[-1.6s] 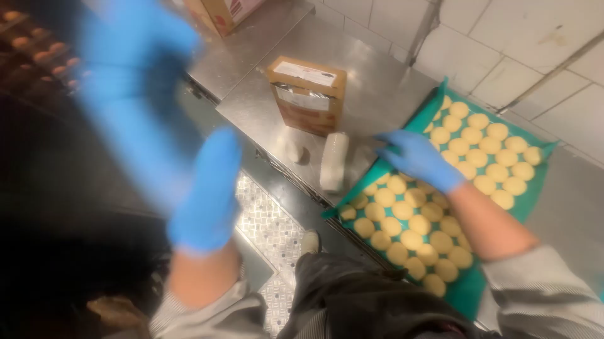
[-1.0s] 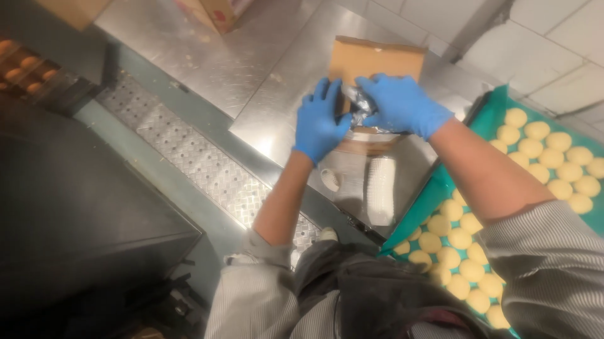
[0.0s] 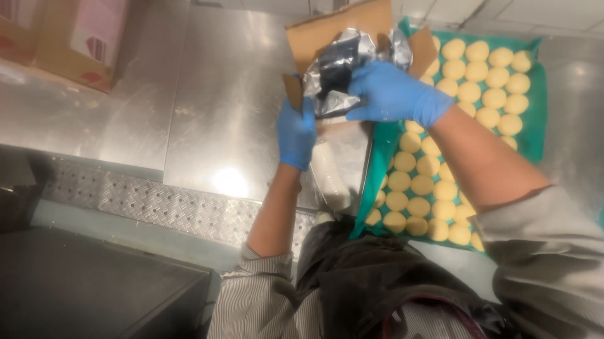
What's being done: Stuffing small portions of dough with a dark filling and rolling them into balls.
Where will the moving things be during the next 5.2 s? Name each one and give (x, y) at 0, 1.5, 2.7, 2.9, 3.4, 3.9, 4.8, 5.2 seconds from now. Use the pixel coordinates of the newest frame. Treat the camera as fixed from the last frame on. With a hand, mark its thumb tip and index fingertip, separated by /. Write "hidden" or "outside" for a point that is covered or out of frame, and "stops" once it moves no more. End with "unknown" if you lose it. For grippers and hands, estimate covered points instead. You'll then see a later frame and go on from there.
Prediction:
cardboard box with foil liner: (351, 75) (352, 59) (352, 59) (349, 64) outside outside outside outside
small white paper baking cup: hidden (313, 178) (597, 180) (591, 181) (560, 216) (576, 231) stops
left hand: (307, 102)/(307, 106) (320, 183)/(297, 170) (421, 93)/(399, 53) (347, 97)/(339, 100) outside outside (556, 230)/(550, 220) (555, 225)/(545, 216)
right hand: (345, 115)/(360, 102) (522, 207)/(537, 192) (572, 184)/(581, 186) (573, 192)/(579, 191) (538, 227)/(542, 226) (601, 243)/outside (598, 121)/(590, 104) outside

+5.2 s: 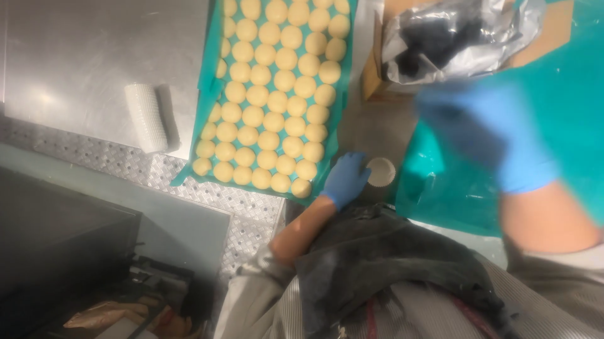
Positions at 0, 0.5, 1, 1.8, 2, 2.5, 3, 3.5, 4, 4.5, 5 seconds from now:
yellow dough portion: (301, 188) (301, 188) (303, 188) (425, 210) (479, 194) (522, 212) (561, 225) (568, 237) (576, 243) (565, 245) (576, 254)
left hand: (365, 168)/(364, 161) (286, 162)/(286, 147) (303, 181)/(298, 174) (380, 192)/(388, 183) (412, 172)/(423, 151) (450, 186)/(451, 158) (455, 185)/(468, 162) (445, 180)/(466, 170) (464, 190)/(477, 173) (455, 196)/(467, 176) (453, 194)/(461, 185)
right hand: (424, 113)/(428, 94) (401, 183)/(402, 175) (398, 183)/(398, 174) (384, 182)/(378, 160) (414, 164)/(422, 152) (447, 173)/(460, 160) (444, 186)/(462, 167) (447, 191)/(467, 169) (461, 188)/(470, 178) (454, 191)/(466, 175) (451, 198)/(470, 180)

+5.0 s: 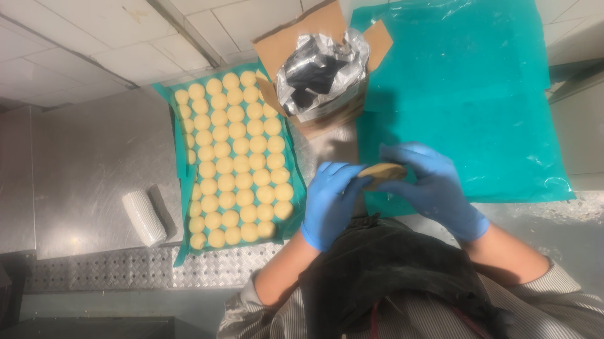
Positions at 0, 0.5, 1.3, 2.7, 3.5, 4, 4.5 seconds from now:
yellow dough portion: (381, 174) (380, 178) (374, 174) (370, 171) (360, 172) (354, 178) (323, 173)
left hand: (368, 176)/(369, 167) (372, 180)/(371, 175) (369, 173)/(361, 168) (365, 178)/(356, 163) (356, 184)/(340, 167) (351, 184)/(338, 180) (309, 184)/(302, 181)
right hand: (376, 180)/(380, 161) (374, 184)/(375, 171) (370, 179)/(372, 161) (370, 172)/(370, 162) (363, 171)/(360, 163) (357, 172)/(353, 165) (326, 174)/(326, 165)

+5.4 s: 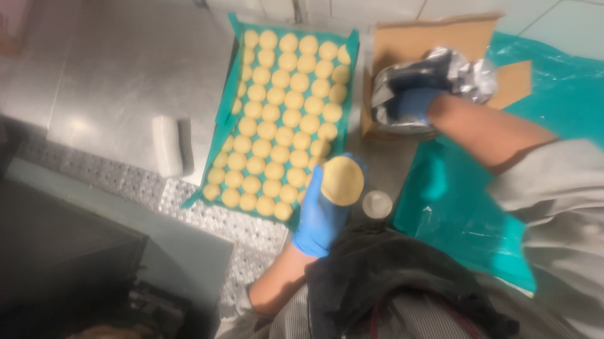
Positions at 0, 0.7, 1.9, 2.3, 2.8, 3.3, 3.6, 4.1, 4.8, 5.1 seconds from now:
yellow dough portion: (342, 181) (385, 127) (390, 112) (393, 161) (471, 208) (497, 226) (496, 229) (486, 234) (474, 240) (476, 226)
portion of dark filling: hidden (415, 92) (390, 109) (392, 158) (484, 204) (501, 231) (499, 233) (487, 239) (474, 241) (478, 229)
left hand: (308, 170)/(340, 157) (366, 119)/(377, 112) (409, 119)/(390, 93) (369, 134)/(401, 137) (504, 228)/(511, 197) (508, 219)/(516, 217) (511, 225)/(517, 225) (513, 233)/(508, 236) (509, 224)/(506, 246) (497, 224)/(510, 216)
right hand: (393, 110)/(394, 100) (439, 86)/(417, 71) (446, 80)/(430, 70) (419, 106)/(407, 103) (504, 217)/(490, 209) (526, 233)/(535, 221) (531, 245)/(527, 233) (508, 242)/(510, 235) (492, 247)/(495, 245) (489, 234)/(493, 236)

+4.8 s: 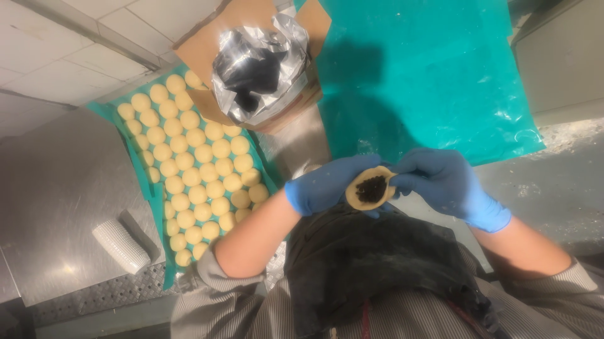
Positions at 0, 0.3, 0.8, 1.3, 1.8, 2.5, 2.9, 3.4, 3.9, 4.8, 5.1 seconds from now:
yellow dough portion: (370, 188) (366, 175) (371, 188) (368, 179) (368, 196) (369, 192) (370, 180) (371, 189) (368, 176) (368, 172) (368, 184)
portion of dark filling: (371, 189) (369, 177) (369, 193) (368, 183) (366, 196) (364, 196) hidden hidden hidden (372, 168) hidden
left hand: (379, 161)/(396, 178) (370, 168)/(383, 150) (379, 174)/(388, 176) (371, 171)/(384, 162) (378, 170)/(393, 161) (375, 184)/(390, 173) (370, 167)/(381, 155) (373, 185)/(386, 174) (370, 169)/(383, 150) (371, 169)/(379, 142) (370, 186)/(387, 170)
right hand: (392, 183)/(394, 179) (385, 172)/(390, 171) (383, 190)/(381, 170) (388, 182)/(388, 177) (383, 193)/(384, 183) (378, 197)/(372, 172) (384, 172)/(385, 170) (380, 193)/(379, 178) (379, 176)/(386, 173) (380, 174)/(383, 169) (378, 194)/(376, 181)

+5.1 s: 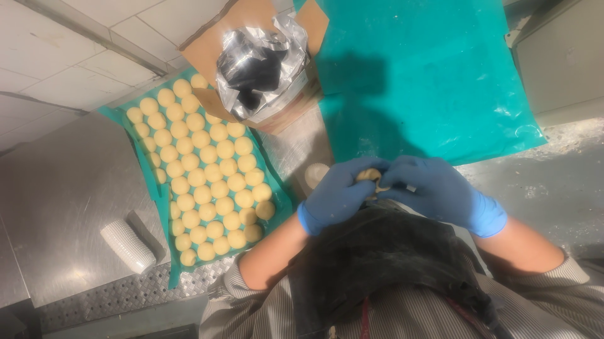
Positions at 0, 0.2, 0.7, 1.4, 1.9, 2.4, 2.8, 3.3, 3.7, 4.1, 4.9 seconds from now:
small white paper baking cup: (317, 176) (317, 176) (317, 176) (317, 176) (317, 176) (317, 176) (317, 176) (317, 176) (317, 176) (322, 178) (328, 182)
yellow dough portion: (370, 182) (374, 185) (374, 179) (372, 182) (362, 183) (359, 188) (357, 186) (358, 180) (355, 176) (346, 174) (418, 139)
left hand: (372, 183)/(389, 168) (377, 180)/(391, 152) (371, 166)/(386, 150) (364, 151)/(387, 138) (317, 139)/(374, 127) (317, 138)/(383, 128) (317, 137)/(380, 122) (315, 141)/(373, 124) (321, 134)/(375, 122) (313, 132)/(375, 134) (324, 171)/(328, 173)
right hand: (380, 192)/(378, 179) (382, 192)/(379, 171) (386, 185)/(383, 173) (381, 187)/(382, 183) (373, 183)/(370, 178) (368, 185)/(363, 179) (374, 198)/(374, 188) (369, 195)/(361, 178) (372, 186)/(366, 178) (361, 177)/(349, 171) (442, 119)/(410, 122)

